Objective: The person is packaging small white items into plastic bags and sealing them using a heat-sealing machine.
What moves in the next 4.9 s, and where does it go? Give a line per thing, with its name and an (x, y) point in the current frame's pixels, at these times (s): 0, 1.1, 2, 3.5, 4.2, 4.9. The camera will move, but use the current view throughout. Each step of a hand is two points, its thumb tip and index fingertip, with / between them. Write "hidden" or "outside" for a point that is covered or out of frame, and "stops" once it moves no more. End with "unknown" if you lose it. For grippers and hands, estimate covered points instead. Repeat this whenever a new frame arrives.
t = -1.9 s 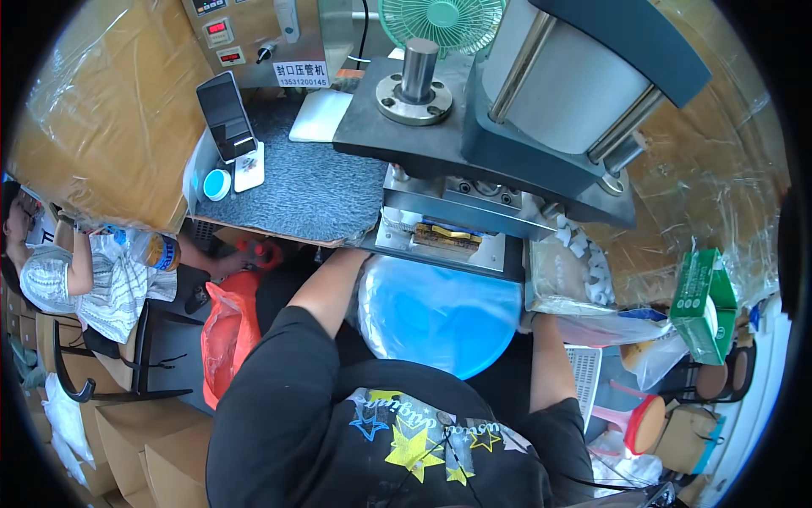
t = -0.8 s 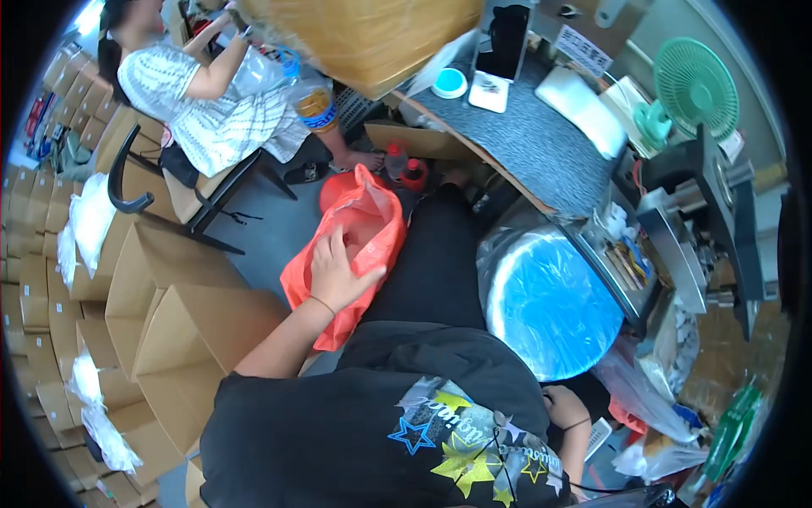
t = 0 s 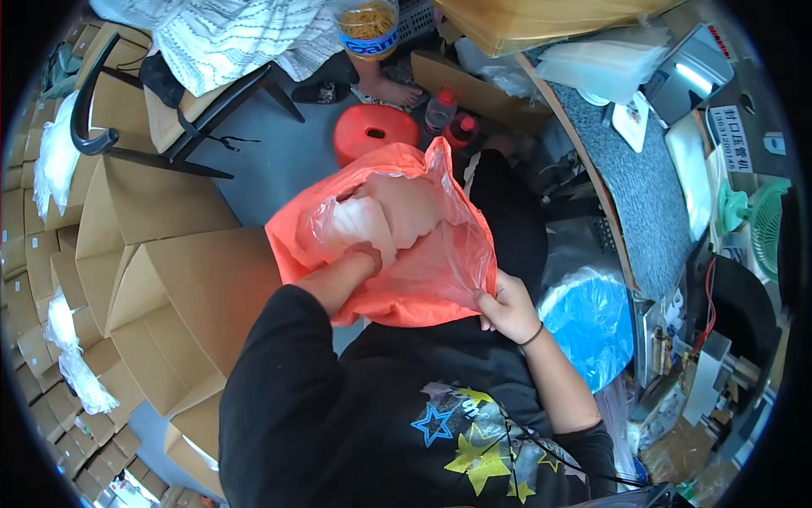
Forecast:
red plastic bag: (387, 235) (379, 240) (359, 168) stops
stack of clear plastic pouches: (355, 226) (390, 209) (565, 492) (594, 431) (699, 212) (694, 242)
left hand: (387, 251)/(391, 248) (372, 218)/(384, 207) (561, 354)/(550, 379) (575, 363)/(590, 317) (679, 171)/(667, 124) (665, 201)/(680, 174)
right hand: (479, 294)/(468, 285) (475, 288)/(467, 281) (546, 469)/(551, 472) (626, 467)/(622, 466) (550, 427)/(552, 424) (573, 439)/(591, 435)

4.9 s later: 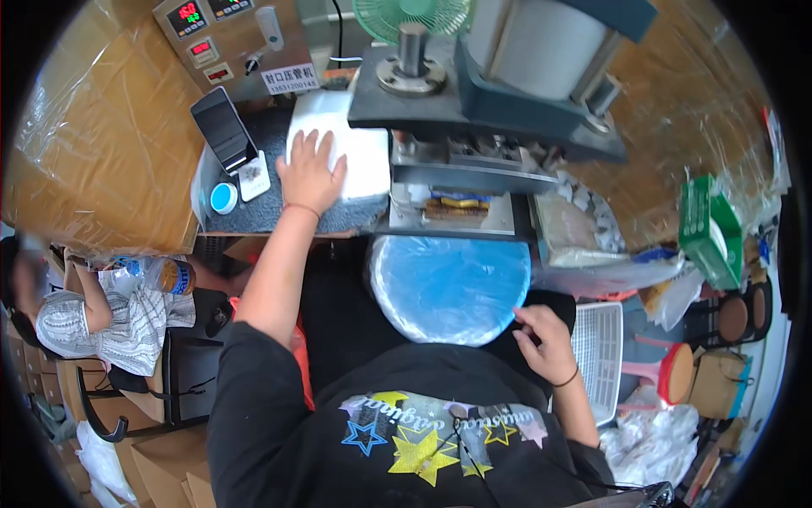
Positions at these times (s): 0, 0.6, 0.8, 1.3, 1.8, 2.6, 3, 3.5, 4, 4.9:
clear plastic pouch: hidden hidden (327, 220) (422, 262) (485, 310) (442, 220) (442, 220) hidden hidden hidden
clear plastic pouch: hidden hidden hidden hidden hidden hidden (342, 218) (450, 268) (490, 288) (457, 264)
small white plastic spout: hidden (582, 203) (563, 217) (512, 251) (507, 272) hidden hidden hidden hidden hidden
small white plastic spout: hidden hidden hidden hidden hidden (574, 205) (579, 205) (500, 255) (505, 244) hidden
left hand: (338, 159)/(325, 135) (341, 215)/(338, 180) (333, 240)/(339, 213) (414, 272)/(414, 274) (470, 308)/(480, 314) (405, 215)/(366, 159) (356, 237)/(349, 198) (435, 287)/(431, 284) (470, 298)/(470, 299) (441, 238)/(441, 229)
right hand: (520, 337)/(518, 319) (586, 222)/(581, 202) (562, 201)/(558, 182) (522, 253)/(520, 238) (514, 259)/(503, 258) (576, 209)/(580, 194) (582, 207)/(584, 200) (503, 259)/(498, 250) (520, 244)/(514, 234) (564, 208)/(561, 190)

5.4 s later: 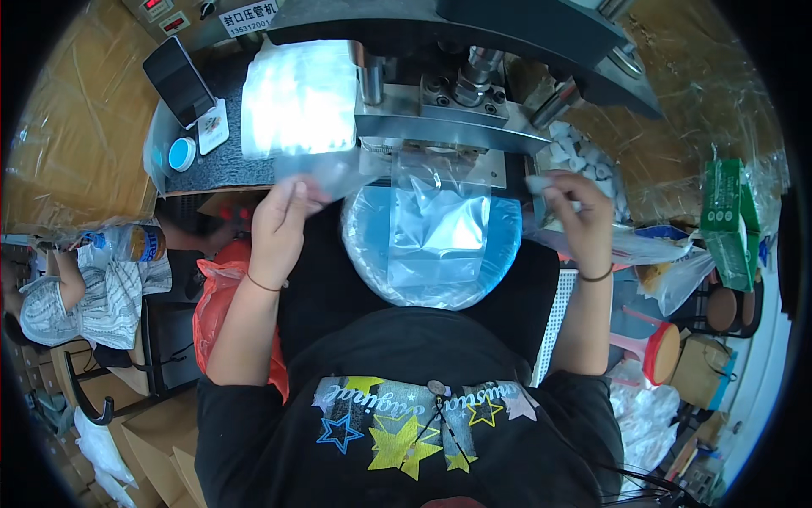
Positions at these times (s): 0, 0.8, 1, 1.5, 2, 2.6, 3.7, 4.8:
clear plastic pouch: (320, 175) (477, 262) (474, 275) (477, 277) (438, 219) (436, 222) hidden hidden
clear plastic pouch: hidden hidden hidden hidden hidden (358, 178) (471, 250) (477, 257)
small white plastic spout: (537, 185) (486, 213) (511, 231) (504, 235) hidden hidden hidden hidden
small white plastic spout: hidden hidden hidden hidden hidden (553, 188) (510, 197) (492, 230)
left hand: (318, 194)/(320, 185) (456, 271)/(459, 279) (457, 269)/(460, 281) (461, 281)/(467, 285) (422, 205)/(425, 190) (333, 201)/(339, 197) (445, 263)/(449, 274) (454, 269)/(455, 280)
right hand: (547, 193)/(550, 186) (512, 206)/(512, 203) (519, 215)/(523, 220) (511, 220)/(520, 212) (555, 184)/(554, 164) (552, 193)/(554, 171) (515, 196)/(513, 192) (494, 232)/(499, 219)

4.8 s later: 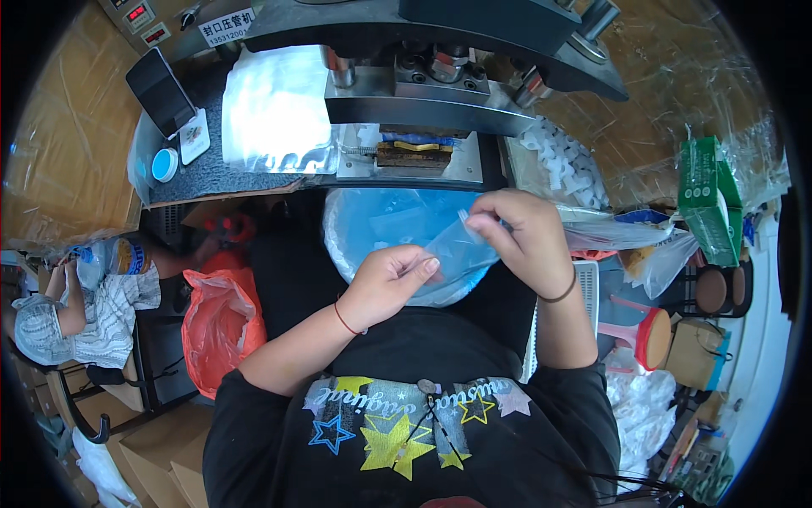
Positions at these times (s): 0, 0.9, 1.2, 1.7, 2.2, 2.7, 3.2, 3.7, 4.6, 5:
clear plastic pouch: (457, 251) (411, 219) (411, 219) hidden hidden hidden hidden hidden hidden hidden
clear plastic pouch: hidden hidden (333, 166) (431, 244) (423, 214) (413, 220) hidden hidden hidden hidden
clear plastic pouch: hidden hidden hidden hidden hidden (329, 170) (424, 238) (416, 206) hidden hidden
clear plastic pouch: hidden hidden hidden hidden hidden hidden hidden hidden (398, 217) (449, 256)
small white plastic spout: hidden hidden (562, 176) (451, 203) hidden hidden hidden hidden hidden hidden
small white plastic spout: hidden hidden hidden hidden hidden (528, 180) (445, 195) hidden hidden hidden
small white plastic spout: hidden hidden hidden hidden hidden hidden hidden hidden (458, 179) (466, 199)
left hand: (435, 265)/(438, 275) (316, 146)/(297, 125) (302, 191)/(305, 186) (412, 256)/(418, 258) (411, 206)/(419, 196) (307, 189)/(312, 176) (413, 244)/(417, 248) (411, 204)/(422, 197) (366, 223)/(369, 219) (433, 259)/(445, 265)
right hand: (473, 225)/(476, 212) (558, 173)/(561, 155) (552, 177)/(558, 168) (449, 199)/(456, 193) (535, 175)/(532, 159) (528, 181)/(529, 174) (452, 195)/(449, 183) (533, 164)/(526, 148) (447, 200)/(447, 180) (473, 192)/(469, 185)

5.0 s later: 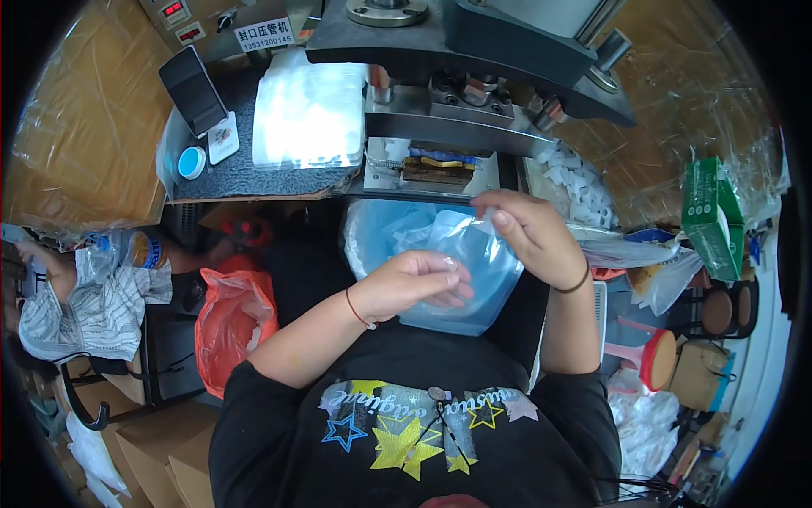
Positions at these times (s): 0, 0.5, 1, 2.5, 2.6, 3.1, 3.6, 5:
clear plastic pouch: (467, 269) (434, 231) (434, 231) hidden hidden hidden hidden hidden
clear plastic pouch: hidden hidden (366, 181) (434, 238) (432, 238) (432, 237) (448, 255) (437, 243)
small white plastic spout: hidden hidden (528, 196) (453, 183) (451, 186) (465, 199) (479, 216) hidden
left hand: (453, 272)/(462, 278) (394, 188)/(384, 170) (340, 206)/(347, 203) (422, 240)/(430, 229) (423, 241)/(431, 231) (423, 239)/(431, 237) (428, 262)/(426, 267) (364, 217)/(365, 215)
right hand: (493, 209)/(489, 203) (547, 189)/(550, 177) (533, 196)/(535, 187) (552, 195)/(562, 189) (554, 196)/(563, 191) (462, 214)/(465, 197) (474, 230)/(481, 213) (476, 223)/(474, 214)

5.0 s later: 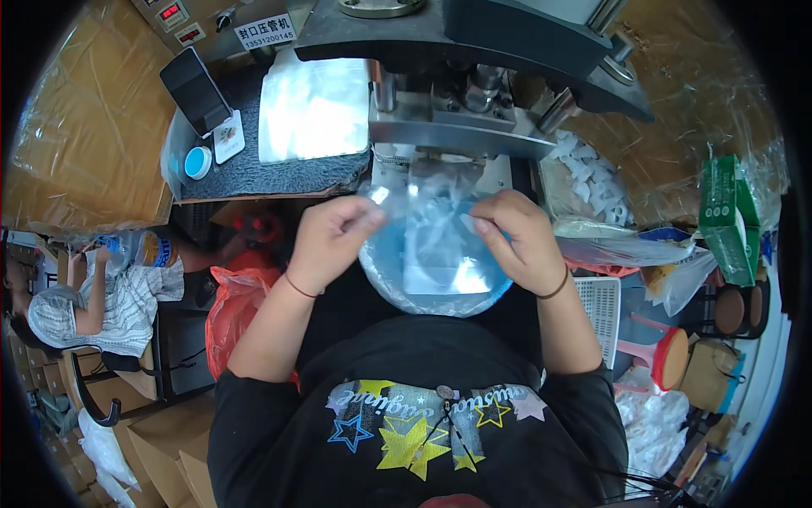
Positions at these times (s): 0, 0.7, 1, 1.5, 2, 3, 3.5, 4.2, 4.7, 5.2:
clear plastic pouch: (406, 206) (453, 221) (433, 194) (433, 194) hidden hidden hidden hidden hidden hidden
clear plastic pouch: hidden hidden hidden (398, 172) (462, 251) (448, 219) hidden hidden hidden hidden
clear plastic pouch: hidden hidden hidden hidden hidden hidden hidden hidden (410, 225) (488, 266)
small white plastic spout: (471, 222) (462, 164) hidden hidden hidden hidden hidden hidden hidden hidden
small white plastic spout: hidden hidden hidden (536, 205) (486, 210) hidden hidden hidden hidden hidden
small white plastic spout: hidden hidden hidden hidden hidden hidden hidden (581, 182) (506, 216) (519, 210)
left hand: (372, 214)/(373, 212) (447, 236)/(457, 232) (404, 173)/(392, 157) (360, 198)/(361, 195) (436, 250)/(449, 258) (252, 100)/(196, 96) (216, 78)/(165, 59) (346, 130)/(322, 90) (387, 227)/(392, 221) (465, 266)/(473, 278)
right hand: (487, 221)/(485, 211) (571, 186)/(569, 168) (576, 189)/(574, 172) (548, 202)/(548, 195) (486, 215)/(481, 202) (576, 186)/(582, 173) (576, 182)/(579, 172) (582, 183)/(588, 169) (517, 219)/(519, 207) (516, 214)/(515, 208)

